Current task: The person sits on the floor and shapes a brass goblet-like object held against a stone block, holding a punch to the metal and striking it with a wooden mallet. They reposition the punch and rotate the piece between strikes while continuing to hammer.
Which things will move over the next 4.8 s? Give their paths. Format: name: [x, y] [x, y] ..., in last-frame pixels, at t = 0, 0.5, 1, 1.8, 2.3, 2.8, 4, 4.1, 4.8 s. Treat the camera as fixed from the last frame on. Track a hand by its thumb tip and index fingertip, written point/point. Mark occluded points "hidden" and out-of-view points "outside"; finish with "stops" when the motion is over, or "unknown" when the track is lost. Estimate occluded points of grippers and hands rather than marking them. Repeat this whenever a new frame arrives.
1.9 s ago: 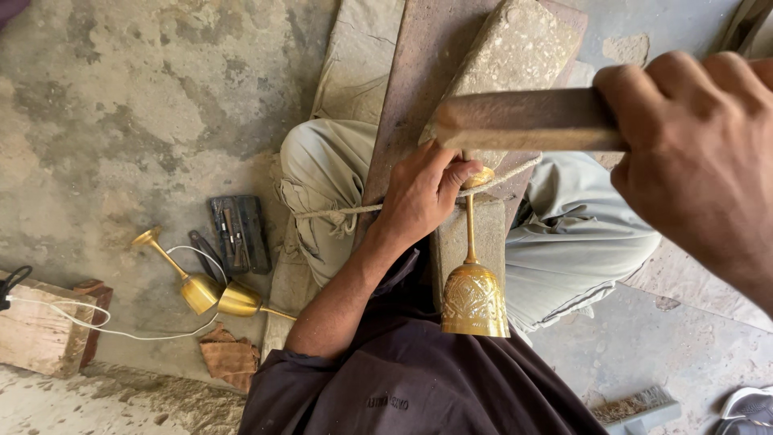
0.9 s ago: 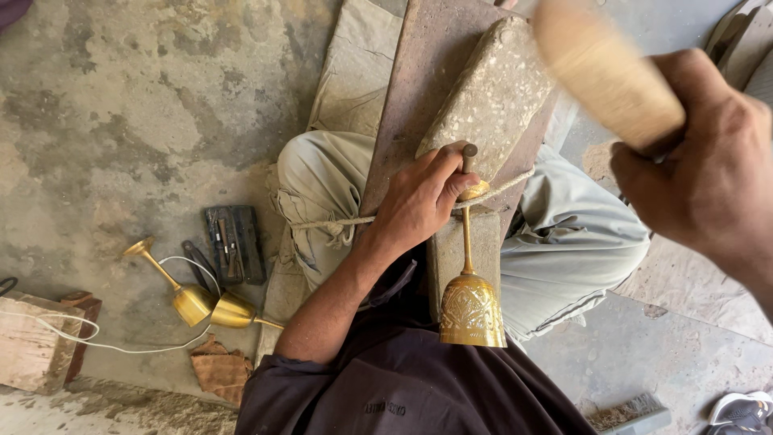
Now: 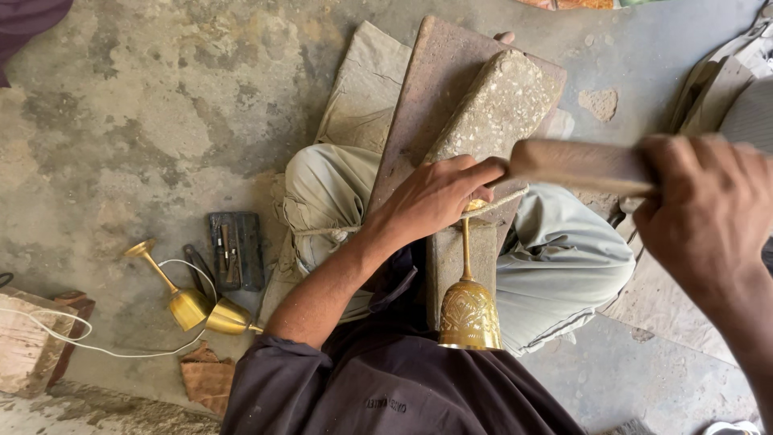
wooden mallet stick: [628, 170] [600, 145] [579, 136] [580, 149] [579, 170] [618, 141] [470, 278] [488, 265] [550, 269]
metal punch: [498, 175] [439, 175] [449, 178] hidden hidden [472, 169] [395, 156] [393, 153] [444, 148]
engraved brass goblet: [467, 294] [467, 294] [467, 294] [467, 294] [467, 294] [467, 294] [458, 279] [461, 275] [466, 288]
left hand: [486, 190]/[507, 163] [463, 189]/[452, 186] [467, 189]/[454, 186] [466, 190]/[457, 181] [460, 192]/[455, 175] [459, 184]/[473, 163] [413, 174]/[404, 161] [409, 173]/[401, 157] [455, 173]/[451, 141]
right hand: [645, 181]/[658, 152] [630, 149]/[617, 108] [610, 129]/[595, 110] [607, 149]/[604, 127] [604, 171]/[601, 142] [624, 172]/[650, 118] [458, 300]/[482, 270] [459, 299]/[475, 263] [513, 288]/[542, 257]

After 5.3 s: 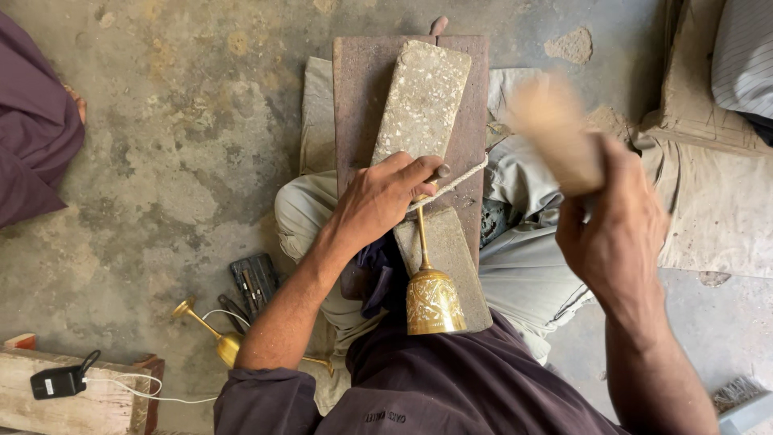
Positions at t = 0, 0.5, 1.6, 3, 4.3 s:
wooden mallet stick: [570, 151] [563, 147] [549, 121] [532, 132] [552, 129]
metal punch: [437, 174] [428, 173] [420, 172] [422, 181] [426, 170]
left hand: [424, 186]/[438, 159] [439, 184]/[427, 164] [439, 188]/[425, 183] [436, 187]/[425, 183] [439, 186]/[426, 169]
right hand: [572, 183]/[583, 150] [584, 137]/[567, 105] [575, 114]/[555, 85] [529, 97]/[508, 87] [558, 130]/[521, 94]

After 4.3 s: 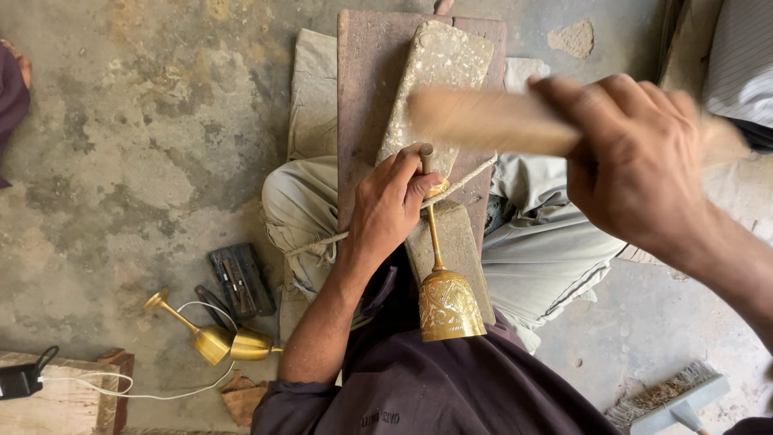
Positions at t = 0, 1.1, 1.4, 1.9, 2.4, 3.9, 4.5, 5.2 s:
wooden mallet stick: [568, 126] [565, 119] [596, 145] [607, 129] [555, 92] [560, 125] [637, 93] [598, 137]
metal punch: [426, 160] [432, 161] [437, 164] [452, 153] [413, 161] [426, 164] [473, 156] [454, 163]
left hand: [439, 177]/[425, 158] [441, 180]/[429, 152] [444, 179]/[439, 147] [447, 168]/[447, 144] [436, 175]/[420, 169] [441, 180]/[428, 168] [451, 177]/[468, 147] [449, 174]/[453, 152]
right hand: [572, 126]/[539, 86] [597, 135]/[568, 91] [604, 135]/[584, 107] [635, 127]/[630, 105] [578, 111]/[569, 57] [575, 121]/[571, 97] [613, 152]/[639, 97] [639, 126]/[616, 88]

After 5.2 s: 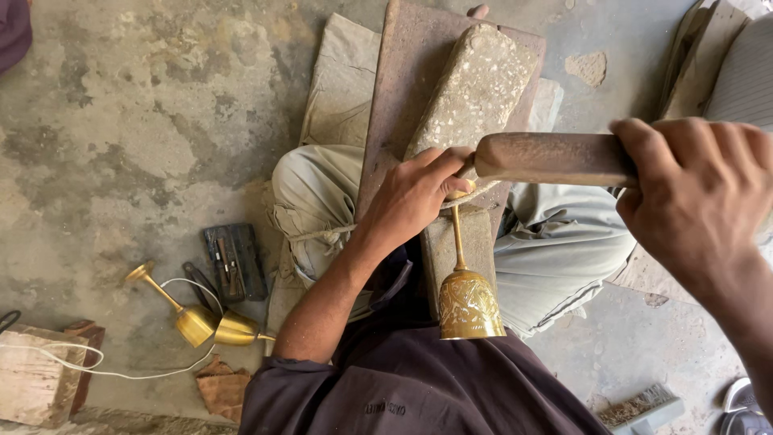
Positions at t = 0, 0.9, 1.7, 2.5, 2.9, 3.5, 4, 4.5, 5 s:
wooden mallet stick: [610, 161] [536, 118] [565, 140] [544, 137] [609, 151] [555, 200] [495, 283] stops
metal punch: [467, 168] [430, 177] hidden [426, 172] [401, 150] [386, 154] [404, 120] [426, 125] [428, 135]
engraved brass goblet: [464, 282] [464, 282] [464, 282] [464, 282] [464, 282] [464, 282] [441, 250] [457, 268] [460, 270]
left hand: [460, 178]/[468, 157] [448, 186]/[440, 177] [441, 187]/[433, 178] [440, 183]/[432, 176] [438, 174]/[432, 166] [403, 171]/[393, 156] [402, 135]/[401, 114] [417, 140]/[417, 123] [417, 149]/[420, 131]
right hand: [651, 155]/[637, 116] [537, 105]/[532, 89] [547, 132]/[545, 108] [569, 159]/[572, 102] [576, 137]/[565, 112] [532, 241]/[564, 215] [438, 311]/[466, 253] [421, 270]/[449, 215] [405, 294]/[445, 226]

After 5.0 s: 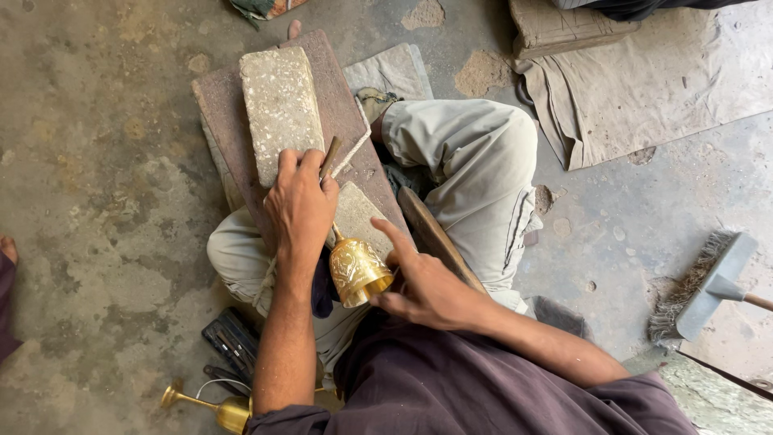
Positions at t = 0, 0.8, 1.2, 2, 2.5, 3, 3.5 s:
wooden mallet stick: [442, 244] [459, 243] [488, 147] [434, 104] [412, 98] [456, 98] [396, 99]
metal punch: [329, 160] [287, 167] [314, 175] [336, 177] [334, 175] hidden hidden
left hand: [328, 175]/[319, 161] [312, 175]/[292, 171] [331, 185]/[312, 166] [348, 185]/[333, 168] [351, 184]/[334, 174] [366, 188]/[358, 166] [355, 185]/[346, 188]
right hand: [375, 299]/[374, 222] [448, 259]/[458, 224] [461, 191]/[479, 151] [439, 98]/[423, 82] [455, 85]/[438, 76] [467, 72]/[453, 62] [413, 68]/[400, 66]

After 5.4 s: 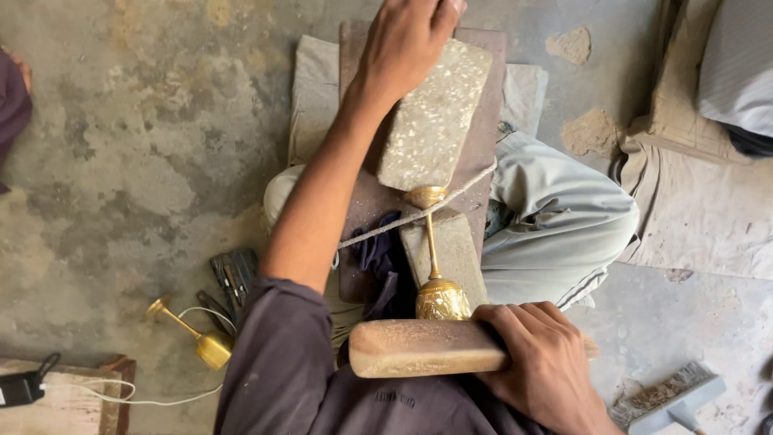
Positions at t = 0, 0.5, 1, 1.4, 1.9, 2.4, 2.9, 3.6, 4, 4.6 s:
wooden mallet stick: [471, 347] [471, 386] [551, 222] [524, 199] [528, 192] [562, 203] [552, 204] [588, 205] [575, 192] [541, 180]
metal punch: hidden [459, 27] [381, 167] [407, 192] [414, 199] [415, 204] [420, 201] [427, 198] [405, 193] hidden
right hand: [492, 364]/[484, 319] [488, 382]/[482, 341] [525, 263]/[551, 231] [533, 225]/[546, 184] [549, 204]/[552, 175] [566, 212]/[559, 175] [563, 211]/[567, 179] [570, 223]/[589, 194] [577, 217]/[595, 183] [534, 176]/[534, 140]

